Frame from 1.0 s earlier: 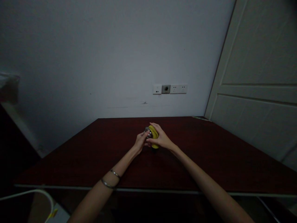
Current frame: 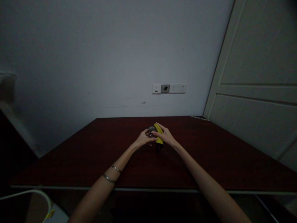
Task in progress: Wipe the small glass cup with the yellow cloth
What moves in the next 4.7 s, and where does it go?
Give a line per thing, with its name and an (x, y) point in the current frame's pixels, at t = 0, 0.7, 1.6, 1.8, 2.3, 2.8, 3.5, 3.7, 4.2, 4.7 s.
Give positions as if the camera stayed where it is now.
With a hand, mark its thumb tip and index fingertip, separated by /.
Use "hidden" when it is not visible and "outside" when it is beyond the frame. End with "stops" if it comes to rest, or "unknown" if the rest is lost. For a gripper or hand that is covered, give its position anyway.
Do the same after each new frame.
small glass cup: (151, 132) (152, 136) (154, 137) (154, 137) (154, 138) (151, 138) (154, 136) stops
yellow cloth: (159, 133) (158, 141) (161, 143) stops
left hand: (157, 139)/(154, 130) (158, 144)/(154, 133) (158, 146)/(156, 132) (159, 146)/(157, 134) (159, 146)/(156, 135) (156, 143)/(155, 137) (159, 144)/(157, 135) (157, 141)/(156, 136) (157, 140)/(155, 134) (157, 143)/(156, 134)
right hand: (153, 133)/(155, 123) (155, 132)/(151, 127) (158, 128)/(153, 126) (158, 128)/(153, 126) (157, 128)/(152, 127) (153, 134)/(148, 131) (157, 128)/(154, 126) (157, 129)/(153, 127) (158, 127)/(155, 125) (159, 127)/(155, 126)

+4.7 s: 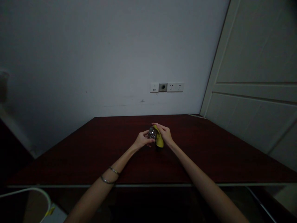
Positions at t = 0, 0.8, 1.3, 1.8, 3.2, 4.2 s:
yellow cloth: (159, 138) (157, 135) (158, 135) (158, 137) (158, 140) (155, 133)
left hand: (156, 141)/(154, 132) (150, 131)/(152, 135) (154, 139)/(151, 127) (155, 140)/(151, 129) stops
right hand: (157, 125)/(153, 124) (151, 136)/(153, 121) (153, 128)/(153, 124) (157, 126)/(153, 123) (155, 129)/(150, 126) (151, 133)/(147, 129)

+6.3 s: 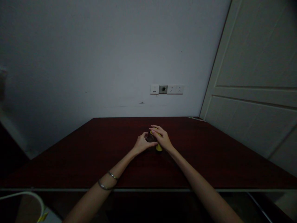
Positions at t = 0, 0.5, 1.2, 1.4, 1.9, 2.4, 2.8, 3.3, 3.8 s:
yellow cloth: (158, 144) (158, 142) (158, 140) (157, 137) (157, 137) (157, 139) (157, 141) stops
left hand: (156, 143)/(151, 135) (155, 139)/(151, 134) (154, 136)/(151, 133) (153, 135)/(151, 134) (150, 134)/(152, 137) (154, 141)/(151, 130) (154, 140)/(150, 129) (155, 141)/(151, 129) (156, 143)/(152, 130)
right hand: (154, 132)/(150, 129) (156, 129)/(152, 126) (156, 131)/(153, 125) (153, 140)/(152, 124) (151, 139)/(153, 124) (152, 133)/(152, 127) (154, 130)/(152, 125) stops

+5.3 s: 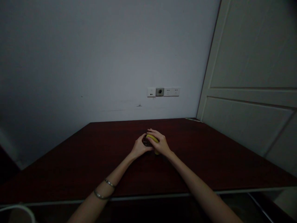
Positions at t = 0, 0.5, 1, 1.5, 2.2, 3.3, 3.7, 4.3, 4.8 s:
left hand: (154, 149)/(150, 134) (154, 148)/(150, 135) (153, 147)/(150, 137) (153, 145)/(150, 137) (152, 143)/(151, 139) (151, 141)/(150, 136) (152, 143)/(150, 136) stops
right hand: (150, 138)/(147, 134) (150, 137)/(147, 133) (149, 138)/(146, 133) (148, 133)/(144, 131) (150, 135)/(146, 133) (153, 131)/(149, 129) (153, 132)/(149, 129) (148, 141)/(144, 138) (149, 138)/(146, 136)

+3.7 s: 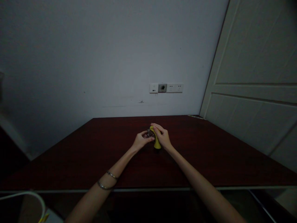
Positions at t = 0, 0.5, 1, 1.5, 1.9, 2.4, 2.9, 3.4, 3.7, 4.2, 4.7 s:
yellow cloth: (156, 139) (153, 133) (156, 139) (156, 139) (155, 136) (156, 134) (155, 136) (154, 136) (158, 141) (153, 133) (154, 135)
left hand: (154, 139)/(151, 132) (153, 141)/(149, 133) (153, 140)/(147, 132) (152, 137)/(150, 133) (149, 133)/(150, 135) (148, 134)/(148, 131) (151, 142)/(147, 128) (152, 143)/(148, 129) (154, 146)/(151, 128) (153, 144)/(150, 129) (154, 144)/(148, 131)
right hand: (155, 128)/(151, 125) (149, 136)/(146, 134) (151, 134)/(147, 132) (155, 128)/(151, 125) (148, 143)/(150, 124) (150, 134)/(154, 122) (149, 133)/(151, 124) (150, 135)/(146, 131) (154, 129)/(150, 127) (150, 135)/(146, 132) (150, 135)/(147, 131)

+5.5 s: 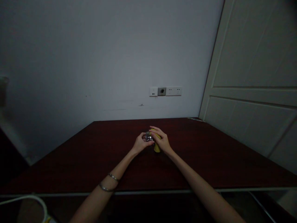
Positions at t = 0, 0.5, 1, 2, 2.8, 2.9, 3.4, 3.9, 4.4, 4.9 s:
yellow cloth: (156, 143) (155, 142) (157, 143) (156, 141) (155, 138) (156, 137) (156, 137) (156, 138) (156, 142) (155, 140)
left hand: (154, 142)/(149, 135) (153, 142)/(148, 135) (155, 147)/(149, 137) (152, 138)/(149, 135) (146, 132)/(150, 135) (145, 132)/(150, 135) (152, 143)/(147, 129) (153, 142)/(150, 132) (154, 145)/(149, 131) (154, 146)/(149, 130)
right hand: (153, 134)/(150, 131) (152, 136)/(148, 133) (151, 136)/(147, 134) (154, 136)/(151, 128) (149, 141)/(152, 126) (150, 139)/(153, 125) (151, 135)/(153, 126) (151, 136)/(152, 126) (153, 133)/(149, 128) (152, 134)/(148, 130)

